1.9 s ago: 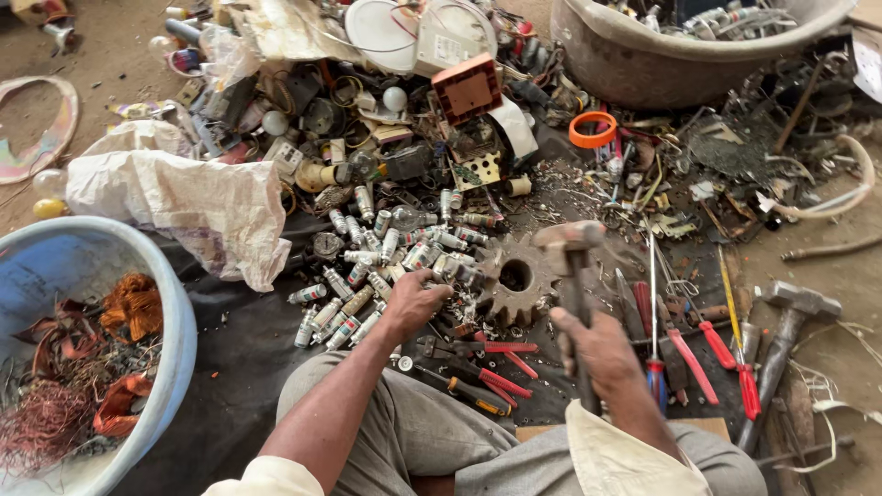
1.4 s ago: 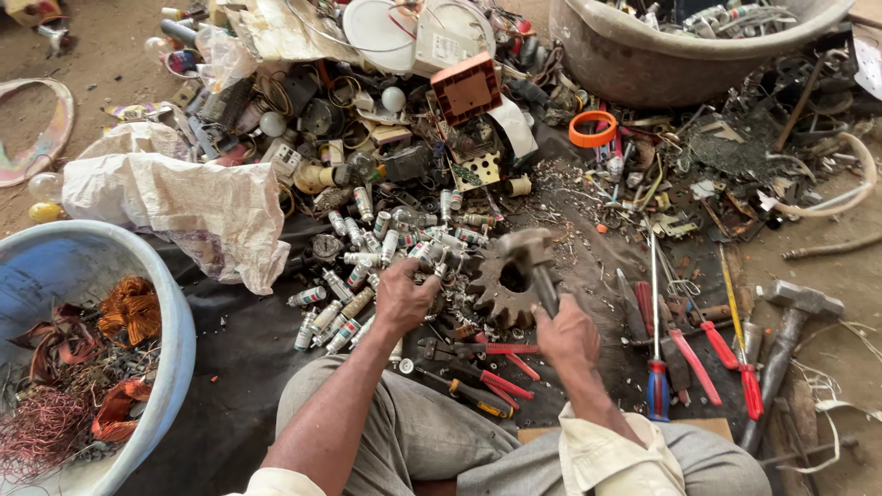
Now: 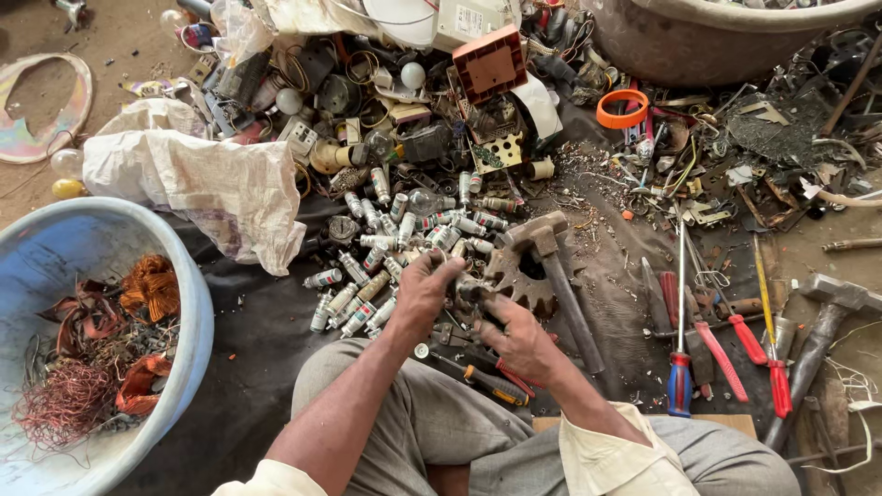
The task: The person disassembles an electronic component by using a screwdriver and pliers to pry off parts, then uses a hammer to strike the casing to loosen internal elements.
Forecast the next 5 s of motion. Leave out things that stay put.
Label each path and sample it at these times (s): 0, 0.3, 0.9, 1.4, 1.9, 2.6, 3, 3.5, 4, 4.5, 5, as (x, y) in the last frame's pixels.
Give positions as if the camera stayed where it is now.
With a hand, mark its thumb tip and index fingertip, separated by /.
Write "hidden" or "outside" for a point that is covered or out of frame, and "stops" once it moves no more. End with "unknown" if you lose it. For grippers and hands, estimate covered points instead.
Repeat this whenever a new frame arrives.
small dark electronic component: (469, 292) (460, 286) (459, 278) (463, 266) (473, 264) stops
left hand: (459, 260)/(458, 265) (444, 258)/(454, 275) (447, 261)/(455, 259) (451, 252)/(450, 249) stops
right hand: (480, 317)/(473, 303) (485, 324)/(472, 294) (540, 288)/(559, 265) (553, 294)/(550, 301) (551, 333)/(574, 297) (555, 332)/(583, 298) (559, 336)/(588, 300) (570, 337)/(598, 301) (566, 339)/(595, 304) (562, 331)/(588, 298) (563, 330)/(589, 295)

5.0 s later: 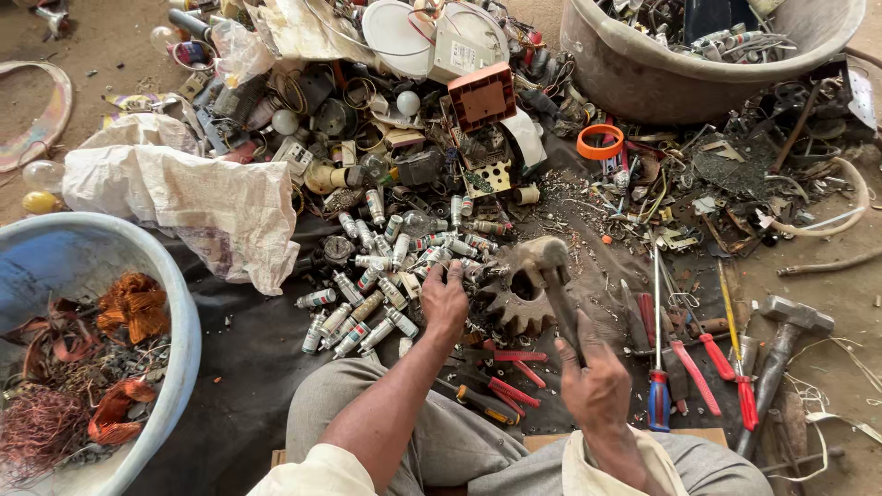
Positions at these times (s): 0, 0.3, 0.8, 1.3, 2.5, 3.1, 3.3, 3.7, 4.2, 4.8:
small dark electronic component: (471, 281) (469, 281) (502, 295) (509, 300) (492, 304) (499, 303) (498, 300) (498, 308) (497, 311) (509, 313)
left hand: (457, 264)/(442, 263) (455, 260)/(447, 257) (490, 273)/(499, 276) (490, 272)/(505, 271) (476, 268)/(474, 295) (487, 271)/(486, 288) (489, 274)/(490, 297) (478, 274)/(492, 287) (481, 270)/(483, 296) (486, 275)/(490, 305)
right hand: (556, 343)/(579, 311) (565, 338)/(583, 318) (550, 318)/(537, 315) (548, 323)/(553, 317) (539, 321)/(529, 311) (541, 319)/(536, 309) (529, 329)/(531, 308) (514, 334)/(502, 333) (510, 336)/(510, 326) (519, 335)/(517, 330)

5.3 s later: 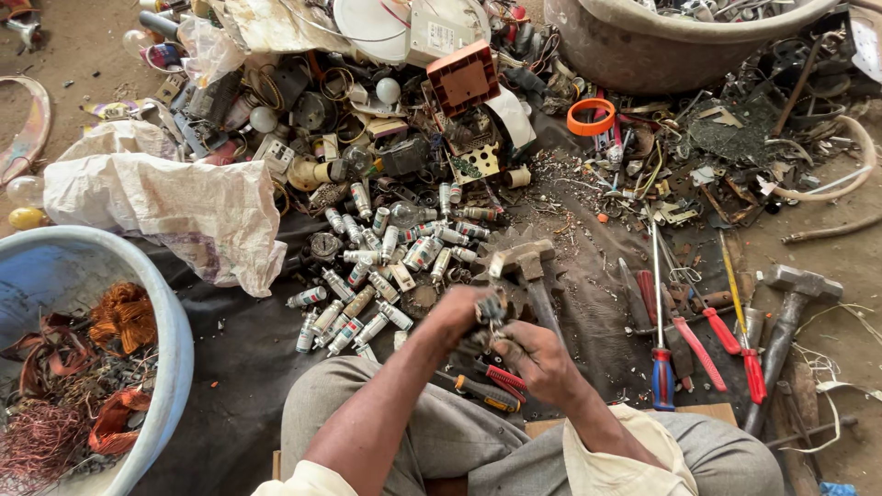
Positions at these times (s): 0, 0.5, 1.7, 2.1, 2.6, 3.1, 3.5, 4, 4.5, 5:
left hand: (494, 291)/(495, 312) (472, 267)/(472, 295) (484, 275)/(478, 297) (483, 285)/(485, 288) (471, 278)/(475, 295) (475, 277)/(474, 307) (483, 284)/(488, 292) (459, 261)/(453, 270) (487, 277)/(470, 291) (494, 287)/(473, 306)
right hand: (496, 342)/(492, 343) (510, 334)/(507, 331) (514, 317)/(509, 313) (523, 318)/(520, 312) (508, 321)/(503, 324) (509, 318)/(506, 317) (509, 328)/(505, 319) (503, 336)/(506, 316) (520, 323)/(507, 305) (534, 316)/(524, 307)

